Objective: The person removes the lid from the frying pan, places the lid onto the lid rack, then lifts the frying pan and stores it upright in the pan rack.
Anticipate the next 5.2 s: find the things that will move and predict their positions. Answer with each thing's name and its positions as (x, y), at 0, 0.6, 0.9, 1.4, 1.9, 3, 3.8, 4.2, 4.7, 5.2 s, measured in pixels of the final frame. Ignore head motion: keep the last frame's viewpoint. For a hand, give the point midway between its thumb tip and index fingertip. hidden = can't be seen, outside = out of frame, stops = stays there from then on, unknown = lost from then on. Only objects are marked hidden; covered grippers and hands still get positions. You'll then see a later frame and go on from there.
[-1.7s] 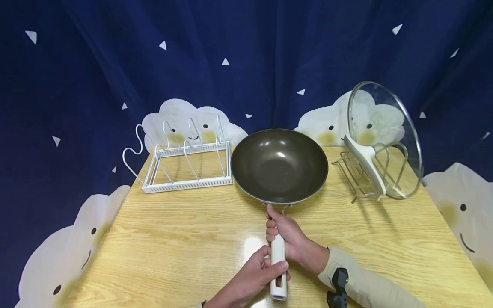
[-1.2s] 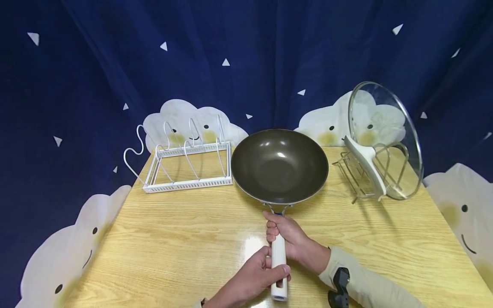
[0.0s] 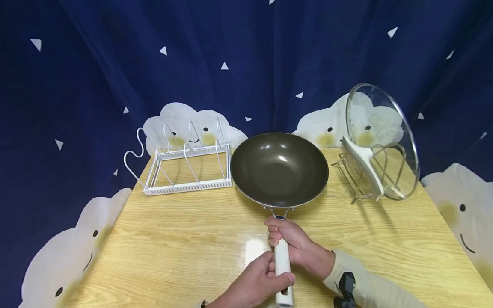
white frying pan with dark interior: (279, 171) (280, 164) (281, 159) (280, 151) (276, 141) (258, 124) (246, 106) (236, 95) (221, 85) (208, 77)
left hand: (292, 274) (291, 271) (292, 268) (290, 266) (285, 262) (273, 244) (263, 228) (259, 221) (252, 212) (245, 208)
right hand: (271, 222) (271, 217) (271, 214) (269, 208) (263, 200) (251, 184) (242, 171) (237, 164) (227, 158) (219, 154)

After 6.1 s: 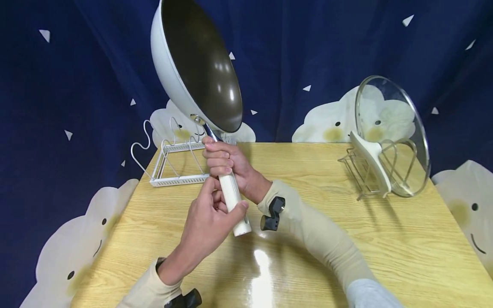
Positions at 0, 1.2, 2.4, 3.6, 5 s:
white frying pan with dark interior: (196, 67) (183, 71) (189, 85) (196, 99) (203, 107)
left hand: (240, 198) (225, 203) (222, 206) (227, 210) (230, 211)
right hand: (213, 144) (199, 149) (201, 155) (206, 161) (211, 165)

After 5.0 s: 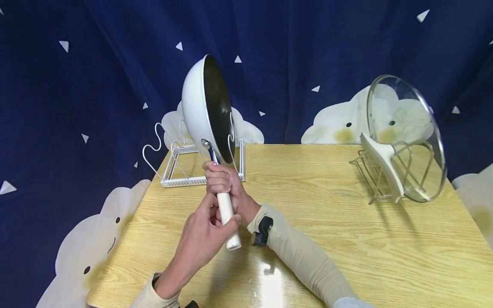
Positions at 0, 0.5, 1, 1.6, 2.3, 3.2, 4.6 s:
white frying pan with dark interior: (208, 110) (210, 114) (213, 119) (214, 121) (216, 124) stops
left hand: (235, 213) (236, 213) (237, 215) (239, 218) (242, 220) (243, 225) (244, 224)
right hand: (216, 167) (218, 168) (220, 171) (222, 174) (224, 177) (226, 182) (226, 185)

